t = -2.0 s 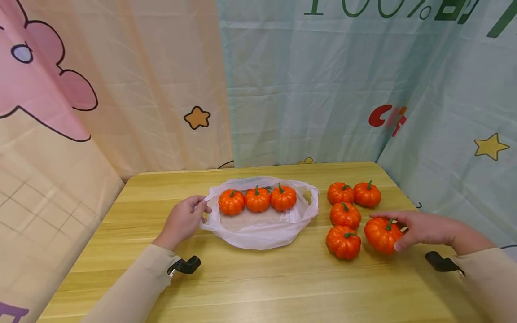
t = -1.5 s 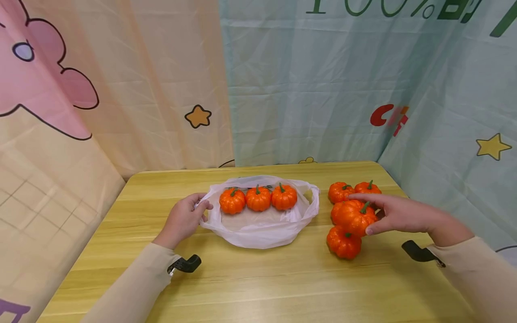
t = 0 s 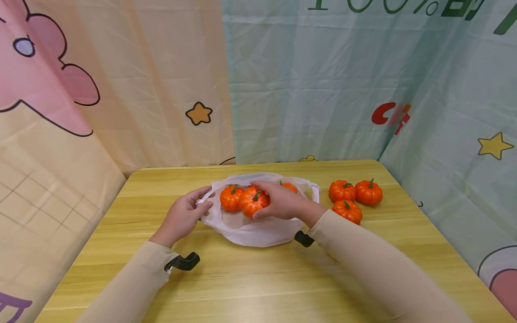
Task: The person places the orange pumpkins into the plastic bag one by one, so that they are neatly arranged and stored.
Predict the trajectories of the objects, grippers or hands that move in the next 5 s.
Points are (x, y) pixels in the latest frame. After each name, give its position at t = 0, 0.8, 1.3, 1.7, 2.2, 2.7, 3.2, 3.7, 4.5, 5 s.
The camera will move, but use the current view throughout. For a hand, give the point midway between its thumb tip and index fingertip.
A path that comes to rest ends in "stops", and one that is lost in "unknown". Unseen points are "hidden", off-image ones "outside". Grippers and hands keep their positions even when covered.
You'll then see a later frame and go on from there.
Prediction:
orange pumpkin: (255, 203) (242, 211) (239, 218) (238, 220) stops
right hand: (249, 200) (239, 209) (236, 215) stops

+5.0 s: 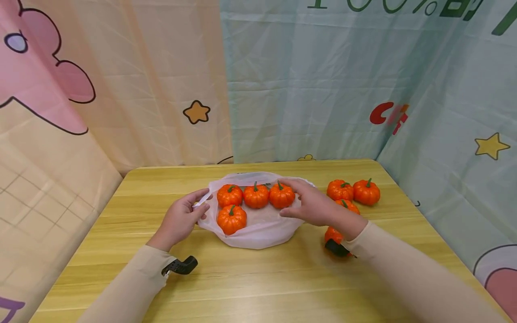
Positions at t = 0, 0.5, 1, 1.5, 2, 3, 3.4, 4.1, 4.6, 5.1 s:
orange pumpkin: (338, 240) (338, 240) (338, 240) (338, 240) (342, 240) (340, 243) (339, 242) (338, 242) (332, 242) (314, 223)
right hand: (278, 197) (308, 207) (327, 222) (335, 232) (338, 241) (335, 245) (334, 245) (335, 246) (330, 244) (311, 226)

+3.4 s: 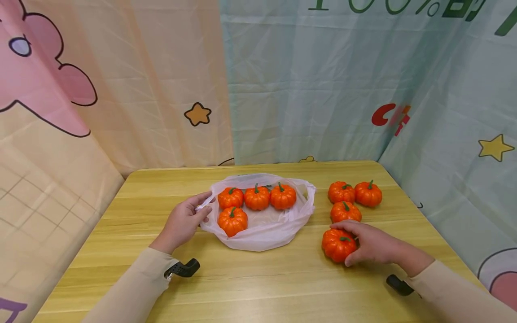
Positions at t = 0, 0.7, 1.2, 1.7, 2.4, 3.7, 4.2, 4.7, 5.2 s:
orange pumpkin: (339, 245) (339, 245) (333, 245) (315, 226) (282, 205) (263, 218) stops
right hand: (336, 247) (336, 248) (331, 246) (312, 228) (277, 205) (258, 219) stops

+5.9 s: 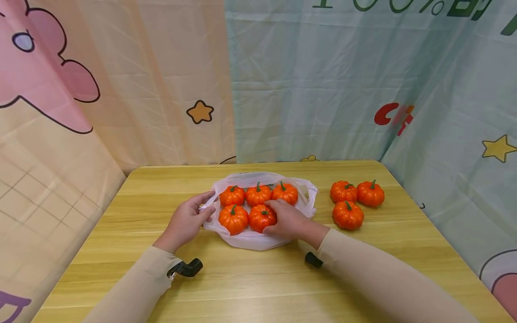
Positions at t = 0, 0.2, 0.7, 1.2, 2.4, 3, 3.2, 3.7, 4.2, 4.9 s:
right hand: (262, 218) (262, 219) (262, 219) (262, 219) (279, 201) (318, 194) (326, 198) (339, 206) (342, 212) (344, 216)

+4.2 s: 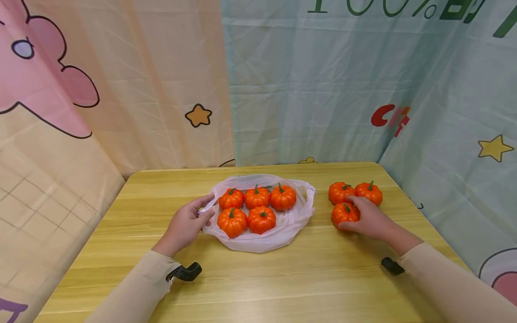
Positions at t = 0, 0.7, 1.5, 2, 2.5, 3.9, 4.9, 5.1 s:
orange pumpkin: (346, 215) (348, 217) (348, 217) (348, 216) (348, 216) (321, 188) (287, 209) (288, 212)
right hand: (340, 213) (343, 217) (343, 217) (343, 217) (343, 218) (315, 189) (283, 210) (284, 213)

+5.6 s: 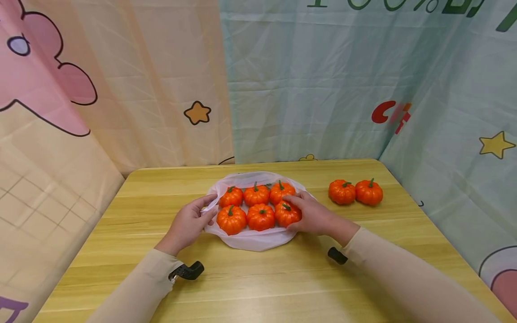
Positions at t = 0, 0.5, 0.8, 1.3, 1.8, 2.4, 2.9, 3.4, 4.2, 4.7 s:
right hand: (282, 214) (286, 214) (287, 216) (285, 216) (285, 217) (285, 216) (285, 217) (285, 216) (287, 213) (298, 198)

